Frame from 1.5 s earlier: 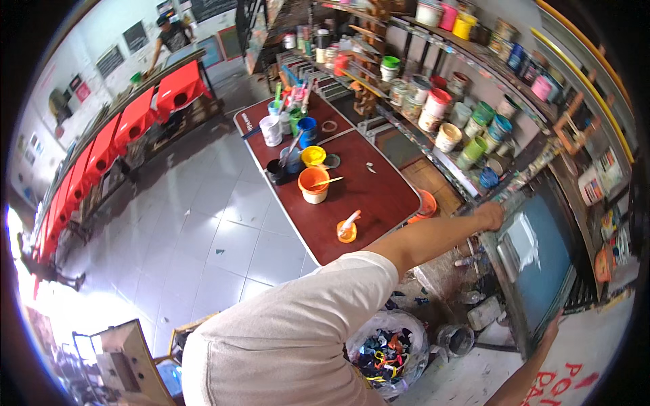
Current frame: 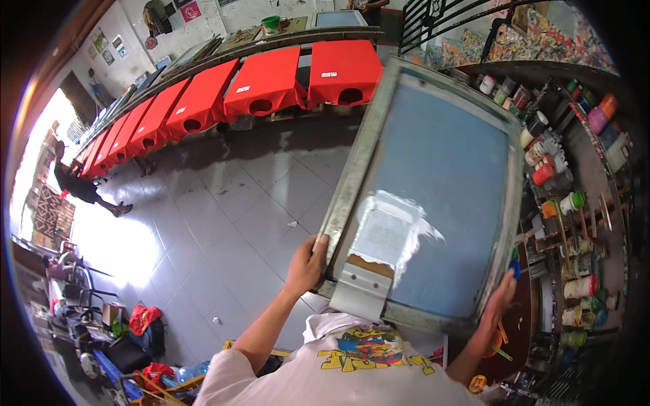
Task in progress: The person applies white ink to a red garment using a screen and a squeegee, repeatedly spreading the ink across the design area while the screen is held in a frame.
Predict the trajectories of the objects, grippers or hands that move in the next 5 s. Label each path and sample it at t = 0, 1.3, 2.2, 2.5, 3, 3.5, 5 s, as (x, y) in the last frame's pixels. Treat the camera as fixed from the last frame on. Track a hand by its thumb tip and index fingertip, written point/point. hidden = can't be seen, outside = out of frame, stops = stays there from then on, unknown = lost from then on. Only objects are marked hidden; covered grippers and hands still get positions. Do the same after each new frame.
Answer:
metal-framed printing screen: (427, 195) (341, 69) stops
metal-handled squeegee: (362, 290) (319, 93) (319, 81) (320, 66) (322, 71) (321, 68) (322, 89)
left hand: (325, 236)/(328, 241) (294, 92)/(294, 103) (300, 95)/(295, 97) stops
right hand: (512, 270)/(504, 273) (393, 79)/(397, 89) (325, 91)/(322, 88) (329, 77)/(324, 70) (330, 79)/(326, 76) (329, 76)/(325, 73) (330, 99)/(324, 93)

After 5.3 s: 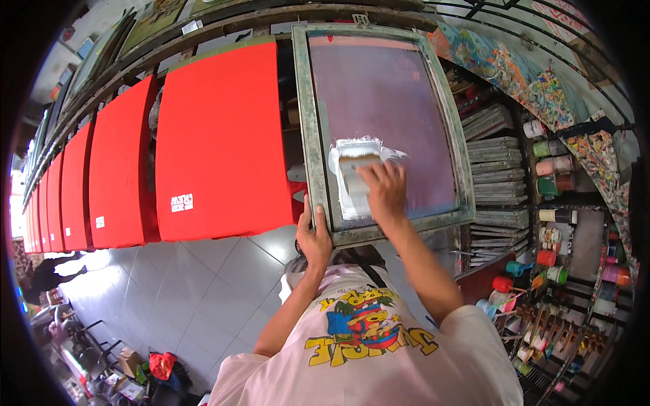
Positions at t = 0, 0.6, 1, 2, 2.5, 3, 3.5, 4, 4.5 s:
metal-framed printing screen: (382, 127) (380, 127) (381, 128) (370, 129) (217, 156) (213, 151) (232, 150) (212, 154) (195, 161)
metal-handled squeegee: (363, 174) (366, 202) (373, 212) (352, 246) (195, 268) (184, 257) (184, 255) (181, 245) (183, 188)
left hand: (319, 208)/(306, 196) (319, 209)/(307, 199) (320, 207)/(306, 195) (293, 217)/(283, 207) (161, 241)/(160, 233) (157, 232)/(157, 225) (162, 231)/(163, 225) (166, 236)/(162, 221) (167, 231)/(162, 218)
right hand: (373, 181)/(360, 169) (374, 211)/(365, 197) (383, 215)/(373, 205) (471, 172)/(466, 195) (339, 184)/(344, 194) (323, 183)/(329, 192) (204, 271)/(200, 241) (185, 251)/(185, 243) (195, 189)/(185, 182)

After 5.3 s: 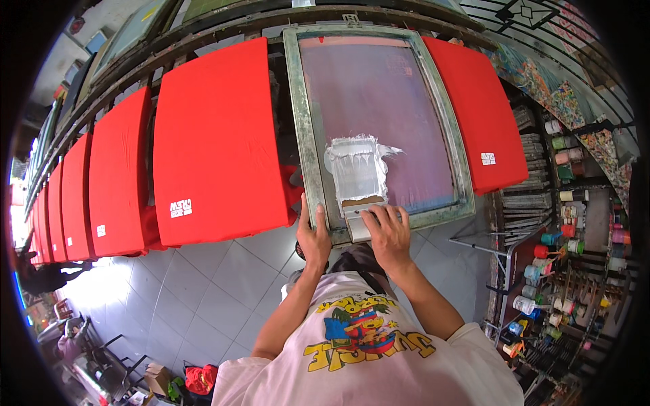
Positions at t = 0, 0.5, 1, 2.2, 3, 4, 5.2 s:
metal-framed printing screen: (376, 126) (376, 124) (377, 123) (379, 123) (335, 140) (210, 160) (202, 164)
metal-handled squeegee: (366, 220) (366, 219) (358, 170) (368, 230) (306, 258) (189, 268) (177, 248)
left hand: (320, 207)/(304, 194) (318, 208)/(305, 195) (320, 208)/(305, 195) (319, 208)/(304, 196) (247, 237)/(236, 225) (158, 247)/(155, 238) (166, 244)/(169, 236)
right hand: (372, 225)/(367, 212) (375, 225)/(368, 211) (365, 176)/(358, 165) (375, 254)/(373, 216) (447, 169)/(438, 181) (313, 184)/(320, 194) (188, 252)/(183, 241)

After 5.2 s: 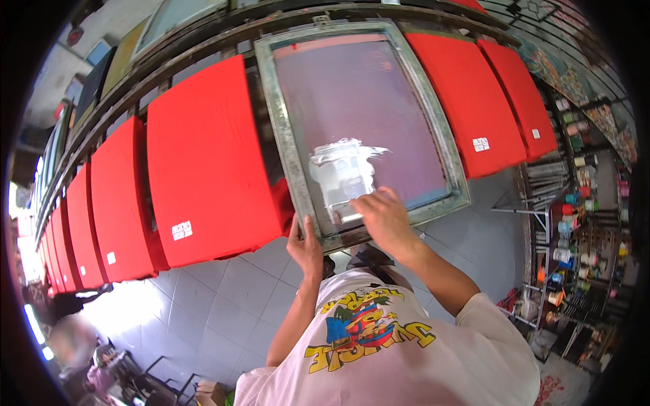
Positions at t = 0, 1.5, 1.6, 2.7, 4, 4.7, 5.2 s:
metal-framed printing screen: (359, 127) (357, 124) (356, 125) (357, 125) (202, 183) (203, 176) (217, 176)
metal-handled squeegee: (351, 211) (348, 171) (346, 167) (366, 229) (218, 284) (211, 276) (212, 264)
left hand: (307, 218)/(300, 211) (311, 216)/(303, 211) (310, 216)/(303, 212) (311, 213)/(304, 208) (168, 273)/(168, 264) (170, 262)/(172, 256) (174, 257)/(177, 250)
right hand: (363, 215)/(356, 203) (357, 186)/(345, 173) (356, 182)/(344, 169) (370, 249)/(360, 223) (310, 204)/(314, 205) (272, 214)/(289, 197) (197, 282)/(192, 267)

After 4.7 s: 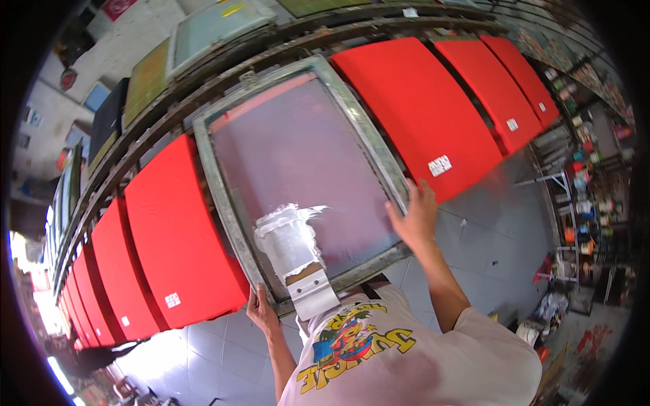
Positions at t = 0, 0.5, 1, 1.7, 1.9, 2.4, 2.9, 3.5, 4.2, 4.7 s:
metal-handled squeegee: (311, 291) (313, 276) (300, 225) (323, 270) (324, 273) (302, 229) (304, 235) (326, 283) (325, 285) (315, 291)
left hand: (260, 286)/(257, 280) (264, 279)/(264, 271) (269, 275)/(267, 267) (272, 275)/(269, 267) (271, 275)/(268, 268) (272, 274)/(269, 267) (271, 275)/(268, 266) (271, 275)/(264, 268) (261, 282)/(256, 274) (261, 287)/(252, 280)
right hand: (390, 205)/(404, 186) (311, 296)/(301, 282) (296, 237)/(287, 230) (315, 280)/(304, 274) (315, 284)/(308, 280) (298, 244)/(287, 239) (296, 245)/(291, 243) (333, 295)/(327, 265) (423, 178)/(425, 195) (420, 180)/(422, 188)

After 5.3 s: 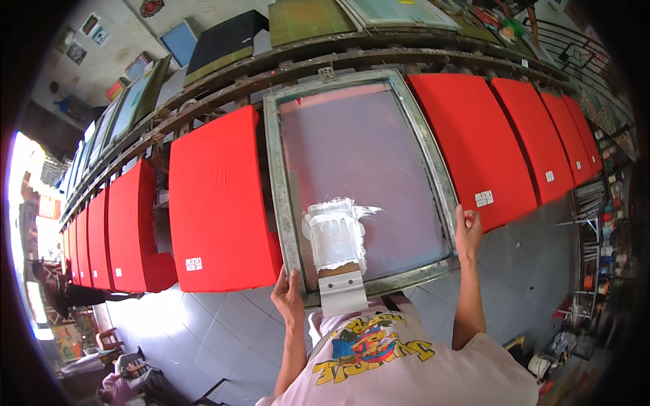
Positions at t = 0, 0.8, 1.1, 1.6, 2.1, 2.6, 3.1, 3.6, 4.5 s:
metal-handled squeegee: (341, 290) (337, 279) (335, 269) (336, 226) (344, 276) (332, 222) (341, 261) (344, 284) (342, 295)
left hand: (294, 271)/(286, 263) (297, 267)/(298, 262) (303, 265)/(301, 260) (307, 264)/(302, 258) (307, 265)/(303, 259) (307, 264)/(303, 258) (307, 265)/(302, 259) (308, 263)/(304, 258) (292, 272)/(287, 263)
right hand: (459, 207)/(462, 215) (343, 291)/(341, 282) (349, 270)/(341, 262) (345, 228)/(338, 221) (351, 280)/(347, 274) (344, 229)/(334, 223) (349, 265)/(340, 257) (353, 291)/(344, 277) (466, 200)/(469, 225)

